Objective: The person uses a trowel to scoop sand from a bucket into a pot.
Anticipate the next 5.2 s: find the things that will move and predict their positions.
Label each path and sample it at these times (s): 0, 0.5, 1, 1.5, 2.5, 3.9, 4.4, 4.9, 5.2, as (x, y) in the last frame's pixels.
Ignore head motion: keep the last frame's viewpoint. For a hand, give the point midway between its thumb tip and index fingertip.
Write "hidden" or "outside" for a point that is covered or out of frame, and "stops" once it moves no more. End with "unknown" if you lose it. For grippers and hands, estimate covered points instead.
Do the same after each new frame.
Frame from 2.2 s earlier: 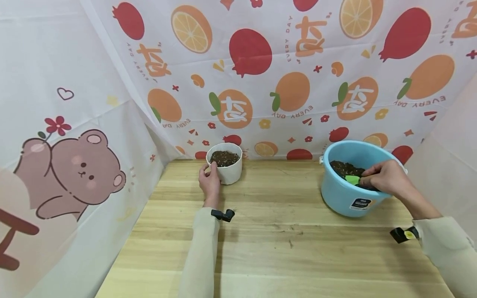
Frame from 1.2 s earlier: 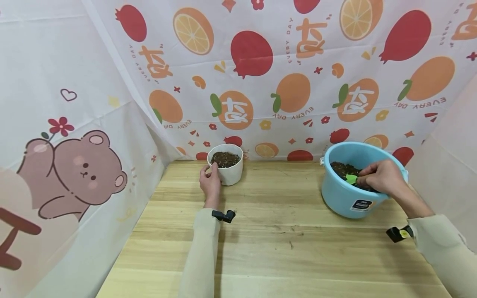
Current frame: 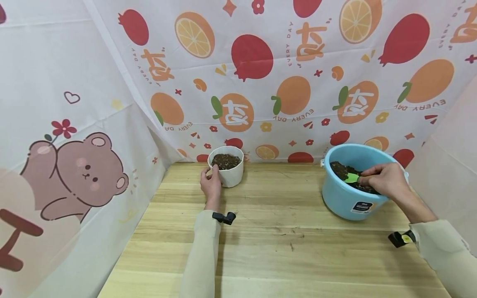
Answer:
green trowel with wooden handle: (355, 178) (352, 179) (354, 177) (357, 174) (363, 170) (366, 165) (363, 162) (358, 158) (352, 155)
right hand: (348, 179) (346, 180) (348, 178) (351, 175) (360, 174) (362, 169) (358, 166) (352, 162) (347, 159)

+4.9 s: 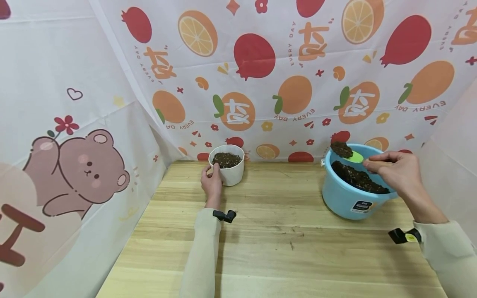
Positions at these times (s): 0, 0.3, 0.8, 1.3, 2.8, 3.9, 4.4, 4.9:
green trowel with wooden handle: (359, 158) (353, 155) (341, 152) (331, 150) (306, 149) (289, 148) (282, 147) (275, 146)
right hand: (353, 162) (348, 158) (338, 154) (327, 152) (299, 152) (282, 152) (274, 150) (267, 149)

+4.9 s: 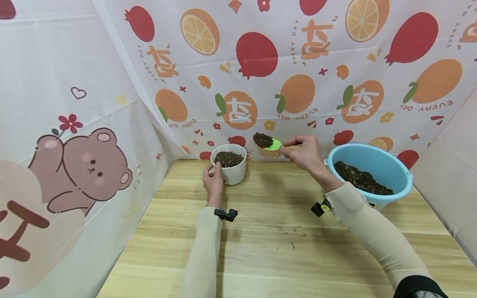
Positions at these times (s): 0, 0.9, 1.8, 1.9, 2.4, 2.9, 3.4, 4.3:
green trowel with wooden handle: (277, 146) (264, 146) (256, 149) (254, 150) (252, 152) (247, 154) (245, 156) (242, 157)
right hand: (269, 148) (255, 149) (247, 153) (246, 153) (242, 156) (239, 157) (237, 159) (232, 160)

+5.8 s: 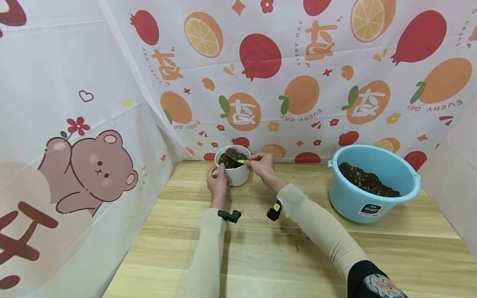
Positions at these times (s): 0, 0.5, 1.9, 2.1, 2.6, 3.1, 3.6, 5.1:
green trowel with wooden handle: (242, 161) (242, 159) (241, 156) (241, 156) (241, 159) (240, 158) (242, 156) (281, 147)
right hand: (232, 162) (234, 159) (238, 155) (237, 156) (233, 160) (234, 160) (236, 159) (276, 149)

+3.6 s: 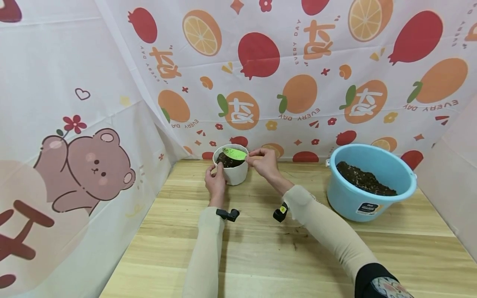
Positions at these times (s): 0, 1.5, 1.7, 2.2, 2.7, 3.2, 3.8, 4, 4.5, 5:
green trowel with wooden handle: (241, 155) (279, 146) (285, 146) (311, 146) (348, 149) (369, 151) (379, 155) (380, 158) (382, 162) (385, 166)
right hand: (235, 158) (274, 148) (282, 149) (311, 149) (349, 154) (371, 158) (382, 161) (382, 164) (382, 167) (383, 170)

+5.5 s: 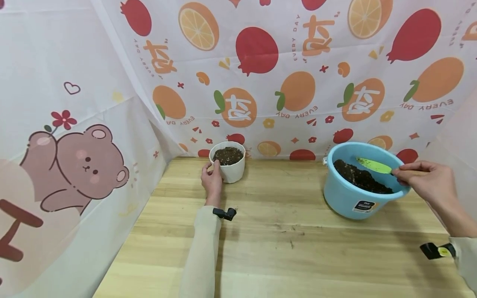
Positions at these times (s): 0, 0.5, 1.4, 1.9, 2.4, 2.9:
green trowel with wooden handle: (384, 169) (384, 173) (387, 184) (389, 187) (383, 188) (379, 189)
right hand: (382, 172) (386, 173) (388, 173) (388, 174) (383, 180) (375, 187)

